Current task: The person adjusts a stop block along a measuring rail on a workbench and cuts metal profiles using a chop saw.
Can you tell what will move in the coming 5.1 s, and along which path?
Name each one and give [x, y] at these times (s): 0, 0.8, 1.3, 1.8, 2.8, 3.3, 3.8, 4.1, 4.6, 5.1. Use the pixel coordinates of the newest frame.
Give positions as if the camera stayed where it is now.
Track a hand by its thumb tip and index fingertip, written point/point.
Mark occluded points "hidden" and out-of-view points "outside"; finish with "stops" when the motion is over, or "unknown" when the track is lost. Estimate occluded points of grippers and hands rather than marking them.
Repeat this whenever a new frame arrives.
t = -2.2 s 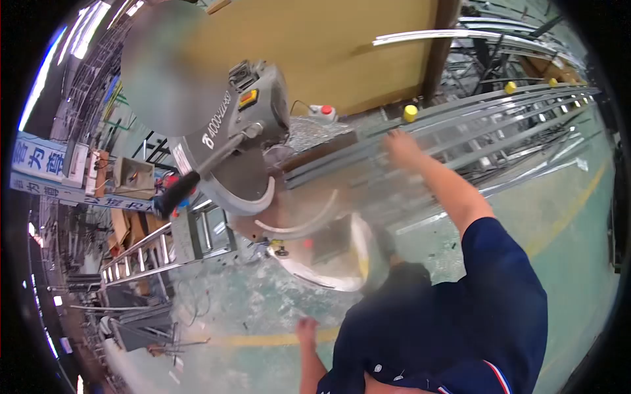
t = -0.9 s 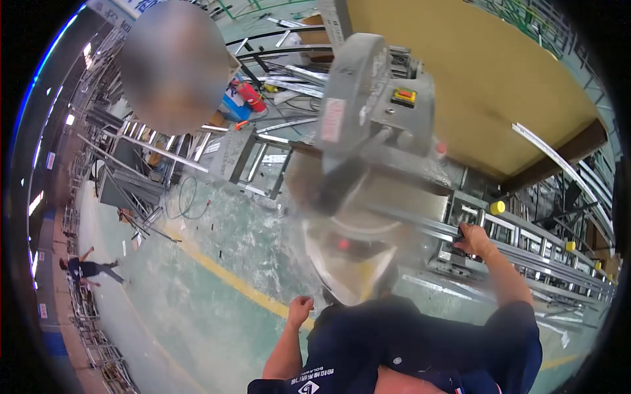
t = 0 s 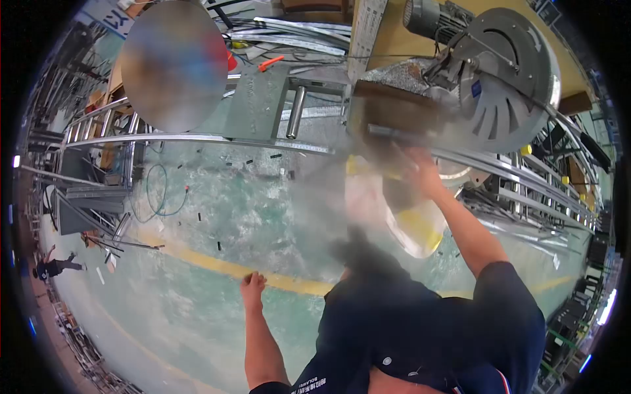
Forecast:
green stop block with orange lever: [256, 104] [255, 102] [244, 108] [235, 105] [241, 106] stops
left hand: [256, 274]/[258, 275] [247, 138]/[252, 141] [233, 139]/[237, 137] [224, 135]/[228, 136] [233, 137]/[236, 138] stops
right hand: [407, 169]/[409, 152] [275, 52]/[285, 49] [239, 62]/[242, 50] [236, 61]/[237, 48] [242, 61]/[243, 49] [243, 61]/[244, 50] [242, 61]/[244, 50] [243, 62]/[248, 50] [255, 63]/[264, 54] [255, 59]/[263, 52]

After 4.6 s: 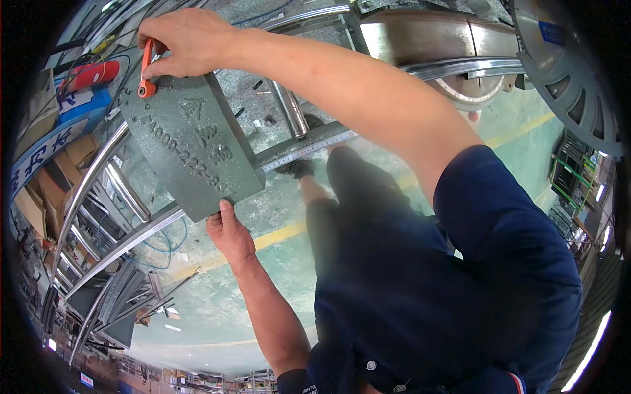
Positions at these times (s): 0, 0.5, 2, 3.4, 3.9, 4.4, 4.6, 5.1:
left hand: [222, 203]/[222, 193] [222, 201]/[224, 194] [220, 203]/[222, 194] [214, 203]/[215, 189] [214, 202]/[218, 190] [216, 207]/[221, 197] [256, 213]/[264, 205] [348, 226]/[343, 224]
right hand: [148, 78]/[150, 49] [143, 71]/[145, 45] [153, 75]/[168, 48] [159, 81]/[175, 55] [161, 80]/[179, 59] [249, 104]/[237, 74] [365, 148]/[363, 128] [478, 152]/[481, 139]

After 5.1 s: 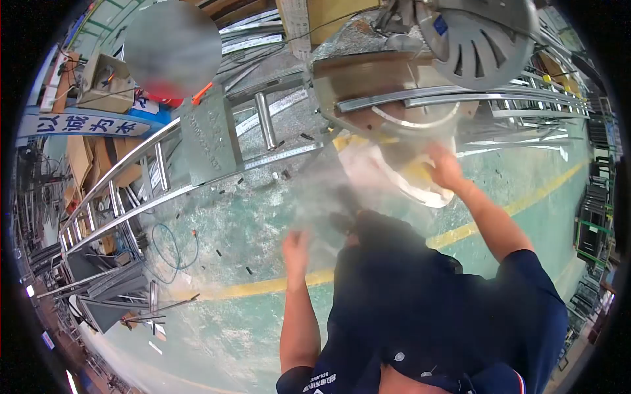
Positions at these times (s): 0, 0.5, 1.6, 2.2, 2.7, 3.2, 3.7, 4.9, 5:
bundle of long gray metal profiles: [483, 97] [505, 96] [494, 90] [479, 96] [439, 84] [412, 71] [407, 66] [403, 62] [409, 63]
left hand: [305, 233]/[305, 235] [347, 227]/[347, 230] [426, 111]/[423, 111] [351, 118]/[358, 100] [313, 103]/[315, 103] [364, 78]/[369, 90] [347, 74]/[356, 85] [329, 75]/[332, 91] [327, 75]/[327, 94]
right hand: [426, 165]/[424, 151] [476, 102]/[474, 81] [490, 101]/[488, 90] [481, 103]/[469, 94] [496, 91]/[489, 80] [476, 82]/[472, 76] [482, 81]/[478, 71] [474, 68]/[469, 59] [474, 70]/[469, 61]

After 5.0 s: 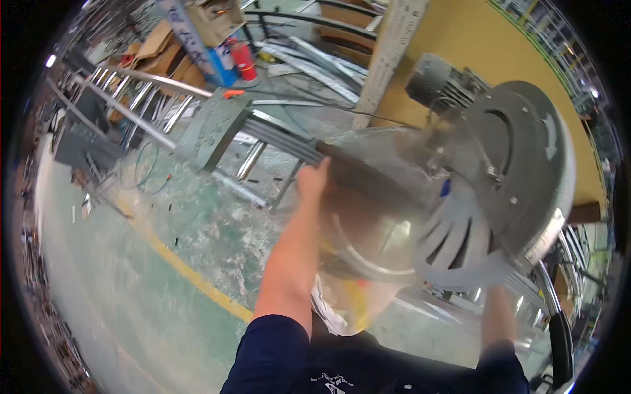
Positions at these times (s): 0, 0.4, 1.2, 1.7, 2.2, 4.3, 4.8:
bundle of long gray metal profiles: [399, 202] [480, 251] [467, 248] [461, 243] [449, 239] [494, 288] [494, 288]
gray chop saw head: [503, 179] [503, 179] [485, 150] [474, 142] [483, 157] hidden [488, 175]
right hand: [472, 248]/[474, 237] [527, 226]/[534, 216] [513, 170]/[513, 159] [514, 157]/[511, 147] [525, 171]/[534, 152] unknown

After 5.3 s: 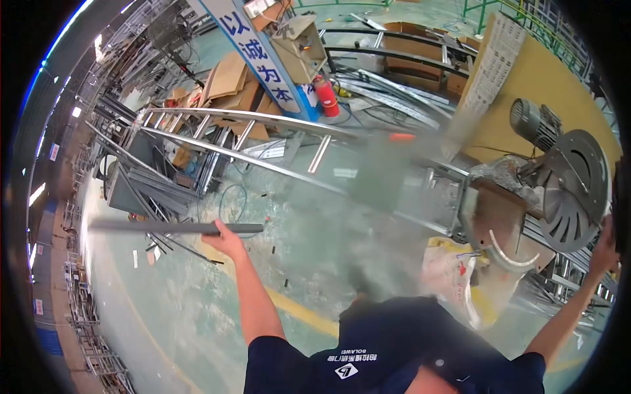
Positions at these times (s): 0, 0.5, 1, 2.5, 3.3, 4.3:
green stop block with orange lever: [383, 172] [383, 172] [383, 172] [375, 176] [361, 174] [362, 174]
bunch of short gray metal profiles: [177, 228] [225, 169] [220, 142] [235, 133] stops
left hand: [219, 218]/[211, 226] [230, 166]/[231, 174] [224, 138]/[218, 151] [368, 197]/[369, 208] [352, 192]/[354, 195] [359, 198]/[361, 197]
right hand: [609, 220]/[617, 211] [464, 201]/[464, 194] [393, 193]/[394, 187] [409, 128]/[411, 128] [380, 133]/[386, 128] [380, 135]/[387, 134]

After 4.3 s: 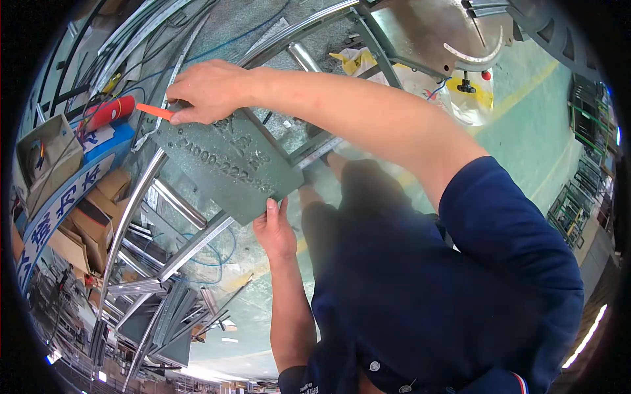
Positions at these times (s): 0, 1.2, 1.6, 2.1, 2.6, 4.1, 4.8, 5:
green stop block with orange lever: [229, 163] [242, 152] [242, 152] [242, 152] [242, 146] [246, 148] stops
left hand: [270, 202]/[268, 192] [282, 195]/[280, 188] [281, 194]/[284, 188] [281, 194]/[283, 186] [279, 195]/[282, 187] [280, 194]/[278, 182] [277, 195]/[274, 183] [276, 193]/[273, 181]
right hand: [177, 126]/[180, 102] [189, 110]/[198, 89] [189, 110]/[200, 89] [188, 108]/[192, 90] [174, 105]/[166, 98] [200, 96]/[213, 72] stops

